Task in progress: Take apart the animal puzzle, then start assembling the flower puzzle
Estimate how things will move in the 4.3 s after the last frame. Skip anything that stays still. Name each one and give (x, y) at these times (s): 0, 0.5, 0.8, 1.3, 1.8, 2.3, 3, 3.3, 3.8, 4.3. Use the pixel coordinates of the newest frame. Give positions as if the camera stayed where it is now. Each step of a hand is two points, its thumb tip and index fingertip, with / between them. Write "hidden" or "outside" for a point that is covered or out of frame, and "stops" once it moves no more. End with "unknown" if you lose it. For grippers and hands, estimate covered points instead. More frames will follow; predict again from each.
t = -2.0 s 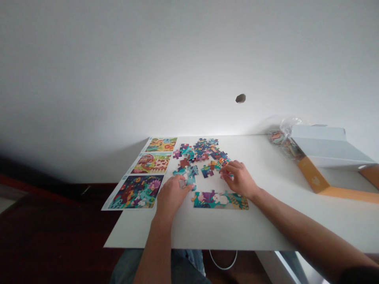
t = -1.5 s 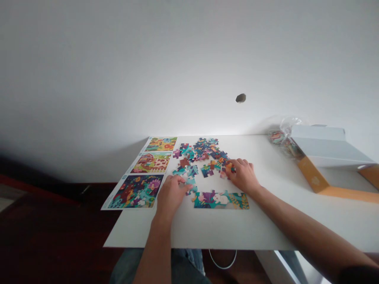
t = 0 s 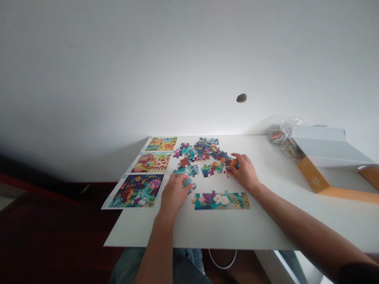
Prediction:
light teal puzzle piece: (189, 184) (189, 183) (191, 167) (195, 165) stops
orange and brown puzzle piece: (233, 165) (225, 170) (222, 175) (211, 181) (190, 201) stops
left hand: (191, 184)/(189, 180) (193, 187)/(188, 180) (191, 171)/(186, 163) (207, 181)/(209, 180) (189, 189)/(195, 188) (192, 208)/(194, 193) stops
right hand: (231, 165)/(232, 155) (228, 165)/(225, 164) (224, 170)/(222, 170) (218, 180)/(216, 179) (217, 191)/(214, 185) (218, 207)/(213, 191) stops

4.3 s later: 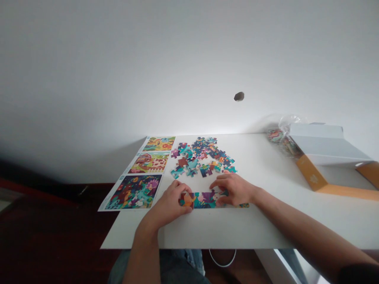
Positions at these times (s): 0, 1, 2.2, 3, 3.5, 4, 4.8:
orange and brown puzzle piece: (187, 200) (182, 165) stops
purple and green puzzle piece: (206, 170) (206, 170) (188, 195) (188, 196) (191, 200) stops
left hand: (189, 208)/(192, 195) (186, 173)/(194, 167) (187, 200)/(197, 188) (189, 203)/(191, 194) (189, 207)/(192, 199) (194, 207)/(201, 201) (194, 206)/(198, 195)
right hand: (217, 205)/(211, 190) (222, 174)/(220, 173) (222, 212)/(215, 191) (216, 210)/(214, 193) (217, 209)/(215, 193) (215, 210)/(209, 193) (216, 210)/(205, 196)

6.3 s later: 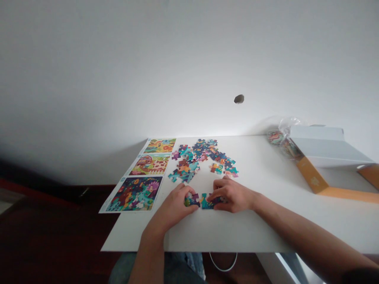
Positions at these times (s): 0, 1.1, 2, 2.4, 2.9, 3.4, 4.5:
assembled puzzle strip with white rabbit: (224, 201) (224, 201) (229, 200) (232, 201) (228, 204) stops
purple and green puzzle piece: (192, 200) (188, 202) (189, 174) (188, 175) hidden hidden hidden
puzzle piece with yellow flower: (217, 168) (217, 168) (217, 168) (217, 168) (211, 178) (211, 182) (205, 187)
left hand: (195, 206)/(196, 197) (190, 213)/(191, 200) (191, 178)/(195, 172) (222, 214)/(224, 197) (201, 188)/(203, 178) (209, 190)/(210, 178) (203, 186)/(209, 186)
right hand: (216, 211)/(208, 202) (216, 210)/(209, 202) (228, 170)/(230, 158) (226, 169)/(225, 161) (216, 185)/(212, 180) (216, 184)/(211, 179) (212, 201)/(209, 179)

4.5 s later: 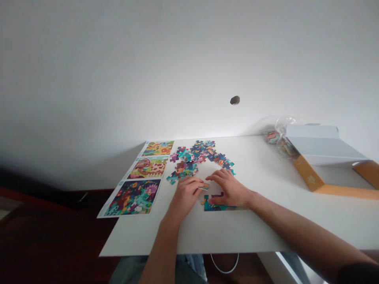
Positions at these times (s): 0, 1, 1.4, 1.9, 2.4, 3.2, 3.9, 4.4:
puzzle piece with yellow flower: (203, 189) (195, 197) (195, 203) (196, 201) (196, 202) (201, 201) (191, 199) (191, 199)
left hand: (200, 187)/(207, 187) (198, 204)/(198, 189) (196, 210)/(199, 198) (198, 208)/(202, 195) (198, 209)/(199, 197) (205, 202)/(208, 206) (193, 202)/(193, 201) (196, 157)/(197, 158)
right hand: (209, 203)/(206, 181) (210, 203)/(207, 185) (209, 203)/(207, 185) (208, 204)/(206, 185) (209, 204)/(207, 186) (214, 203)/(217, 206) (230, 199)/(239, 200) (233, 159)/(232, 161)

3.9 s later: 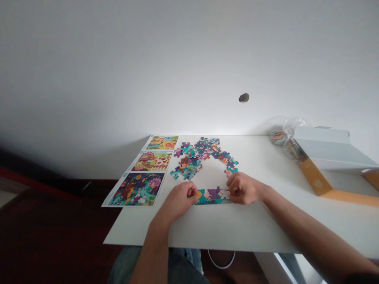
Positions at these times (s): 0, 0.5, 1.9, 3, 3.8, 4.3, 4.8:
left hand: (196, 197)/(196, 197) (201, 153)/(202, 154) (213, 165)/(217, 160) (216, 170)/(214, 150) (212, 158)/(213, 153) (211, 159)/(212, 154) (212, 159)/(211, 151)
right hand: (233, 197)/(243, 199) (238, 157)/(237, 159) (222, 161)/(228, 157) (222, 161)/(221, 149) (219, 166)/(219, 149) (221, 160)/(220, 164) (221, 160)/(220, 163)

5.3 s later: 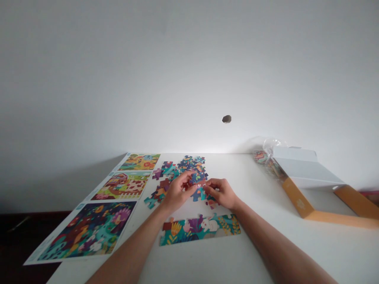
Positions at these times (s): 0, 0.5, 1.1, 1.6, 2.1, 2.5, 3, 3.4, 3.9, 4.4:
left hand: (197, 185)/(196, 174) (197, 185)/(197, 174) (198, 187)/(199, 172) (198, 188)/(200, 172) (199, 189)/(201, 182) (200, 188)/(197, 188) (201, 189)/(197, 191) (200, 189)/(198, 189) (200, 189)/(198, 192) (200, 189)/(198, 193)

